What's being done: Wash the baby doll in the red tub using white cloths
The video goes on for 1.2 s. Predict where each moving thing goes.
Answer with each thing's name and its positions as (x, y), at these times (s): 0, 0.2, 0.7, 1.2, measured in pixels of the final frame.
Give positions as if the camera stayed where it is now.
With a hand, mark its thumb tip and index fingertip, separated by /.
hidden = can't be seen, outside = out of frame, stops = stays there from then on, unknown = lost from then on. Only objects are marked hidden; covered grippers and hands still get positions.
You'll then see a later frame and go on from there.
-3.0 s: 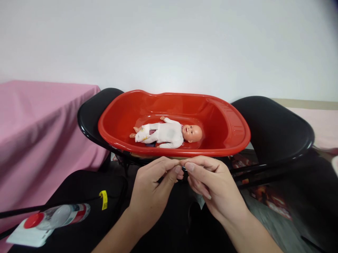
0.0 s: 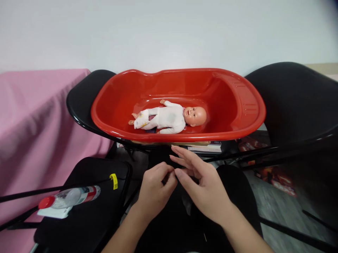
right hand: (176, 172)/(174, 147) (171, 193)/(176, 155) (189, 196)/(198, 159) (202, 192)/(208, 145)

